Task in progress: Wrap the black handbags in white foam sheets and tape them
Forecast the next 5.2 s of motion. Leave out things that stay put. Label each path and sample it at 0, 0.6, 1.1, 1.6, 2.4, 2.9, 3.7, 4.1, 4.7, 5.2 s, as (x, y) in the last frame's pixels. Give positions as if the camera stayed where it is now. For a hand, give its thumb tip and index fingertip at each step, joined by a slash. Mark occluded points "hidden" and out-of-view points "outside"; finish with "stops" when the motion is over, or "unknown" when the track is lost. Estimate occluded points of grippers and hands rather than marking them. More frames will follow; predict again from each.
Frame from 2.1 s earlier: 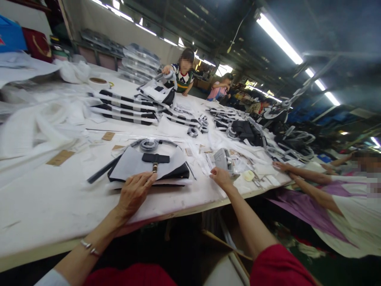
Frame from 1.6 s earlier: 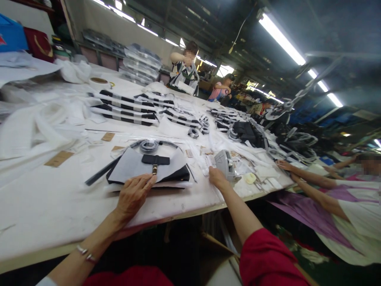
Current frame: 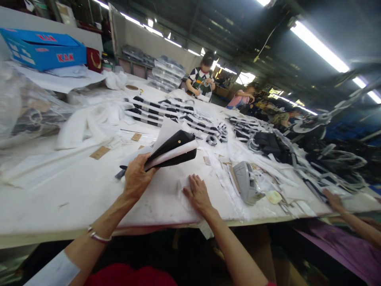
black handbag with white foam sheet: (169, 149) (167, 148) (166, 145) (169, 156) (178, 166) (181, 167) (182, 169) (182, 167) (182, 171) (183, 171)
thin white foam strip: (190, 199) (187, 179) (192, 183) (172, 205) (208, 163) (203, 162) (197, 161) (192, 171) (191, 179) (182, 218)
left hand: (155, 164)/(153, 154) (152, 164)/(149, 155) (152, 163)/(150, 152) (155, 168)/(158, 158) (173, 181)/(180, 179) (178, 184)/(184, 182) stops
right hand: (187, 187)/(190, 176) (189, 185)/(191, 184) (193, 177)/(191, 180) (193, 193)/(192, 188) (215, 160)/(214, 159) unknown

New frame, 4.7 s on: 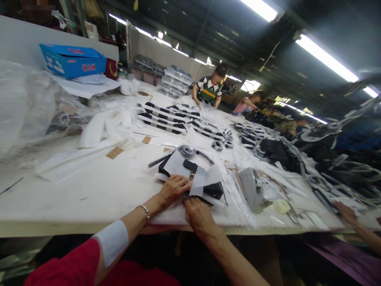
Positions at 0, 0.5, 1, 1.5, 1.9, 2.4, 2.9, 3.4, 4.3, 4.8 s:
thin white foam strip: (198, 182) (189, 220) (196, 197) (201, 180) (202, 180) (205, 181) (213, 170) (202, 180) (189, 217) (208, 208)
left hand: (187, 186)/(192, 184) (187, 186)/(191, 184) (186, 187)/(192, 185) (189, 194)/(191, 189) (192, 182)/(192, 185) (196, 189)/(195, 187) (197, 196)/(194, 190) (196, 192)/(195, 186) (193, 197)/(201, 193) (192, 190)/(202, 189)
right hand: (190, 207)/(185, 205) (192, 223)/(190, 222) unknown

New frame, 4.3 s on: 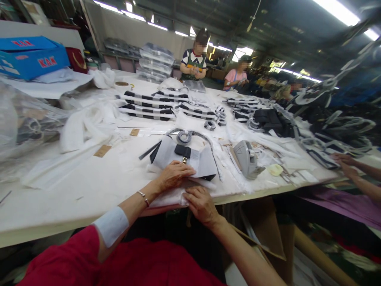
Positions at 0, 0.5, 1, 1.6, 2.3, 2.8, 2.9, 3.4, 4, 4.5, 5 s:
thin white foam strip: (187, 195) (202, 185) (195, 167) (194, 169) (194, 166) (194, 165) (195, 166) (193, 181) (194, 164) (195, 162) (196, 162)
left hand: (187, 177)/(195, 173) (186, 171)/(195, 169) (189, 178)/(195, 173) (192, 187)/(195, 176) (196, 177)/(194, 171) (194, 171)/(193, 163) (192, 172)/(193, 165) (190, 178)/(196, 178) (193, 175)/(191, 165) (191, 169)/(191, 160) (195, 181)/(198, 175)
right hand: (188, 202)/(183, 196) (209, 192)/(205, 194) (200, 175)/(194, 174) (198, 177)/(194, 178) (197, 169)/(195, 171) (199, 166)/(198, 169) (200, 171)/(197, 172) (197, 199)/(191, 203) (197, 166)/(198, 169) stops

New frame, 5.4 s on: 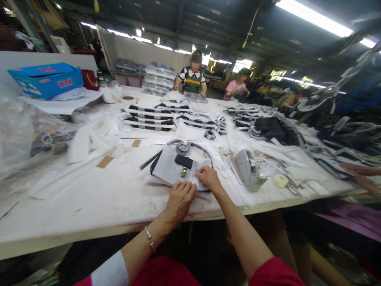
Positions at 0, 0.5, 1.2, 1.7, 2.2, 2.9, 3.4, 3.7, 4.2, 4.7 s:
left hand: (192, 193)/(196, 186) (190, 193)/(196, 186) (189, 193)/(196, 186) (190, 194)/(196, 187) (191, 194)/(196, 187) (191, 194)/(195, 185) (186, 199)/(191, 194) (147, 179)/(150, 169) (154, 181)/(158, 170) (158, 175)/(155, 168)
right hand: (198, 174)/(200, 174) (270, 169)/(271, 173) (266, 177)/(269, 182) (256, 182)/(257, 187) (196, 181)/(197, 178) (197, 170)/(197, 171) (178, 175)/(177, 175) (173, 183)/(173, 171) (174, 178)/(170, 167) (165, 190)/(166, 172)

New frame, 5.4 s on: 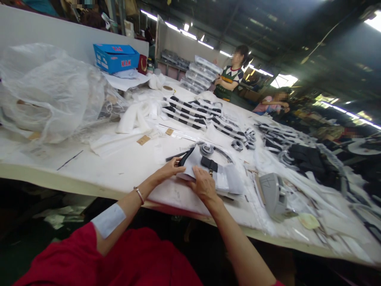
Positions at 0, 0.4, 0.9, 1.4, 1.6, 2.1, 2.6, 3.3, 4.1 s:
left hand: (185, 170)/(183, 160) (187, 176)/(185, 155) (189, 174)/(186, 162) (181, 183)/(179, 163) (184, 185)/(196, 175) (182, 184)/(190, 176) (182, 185)/(189, 177) (181, 179)/(190, 176) (178, 184)/(189, 179)
right hand: (190, 181)/(192, 168) (191, 177)/(193, 165) (191, 184)/(195, 165) (193, 182)/(189, 170) (193, 182)/(190, 172) (191, 188)/(188, 173) (179, 162)/(180, 156) (188, 194)/(192, 173) (188, 190)/(192, 174)

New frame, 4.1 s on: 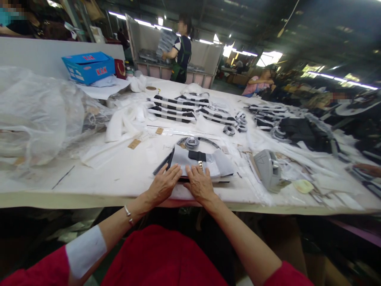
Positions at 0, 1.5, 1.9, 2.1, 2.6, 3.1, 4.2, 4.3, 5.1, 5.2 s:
black handbag with white foam sheet: (198, 164) (198, 160) (197, 161) (197, 160) (196, 160) (196, 160) (193, 155) (194, 155) (195, 160) (196, 160)
thin white foam strip: (212, 164) (213, 163) (212, 165) (212, 163) (210, 163) (210, 162) (204, 156) (204, 155) (209, 162) (209, 162)
thin white foam strip: hidden hidden hidden (257, 172) (253, 178) (255, 175) (211, 195) (211, 196) (180, 197) (180, 197)
left hand: (173, 178)/(183, 171) (175, 169)/(182, 164) (174, 174)/(180, 167) (170, 172)/(177, 165) (171, 172)/(177, 164) (171, 172)/(177, 164) (167, 167)/(169, 157) (167, 167)/(168, 157) (166, 173)/(174, 163) (166, 173)/(175, 164)
right hand: (185, 182)/(186, 167) (187, 172)/(182, 158) (184, 175)/(182, 165) (229, 176)/(223, 169) (263, 189)/(260, 189) (267, 185)/(264, 186) (225, 174)/(230, 168) (220, 172)/(228, 165) (201, 172)/(201, 167) (222, 177)/(222, 172)

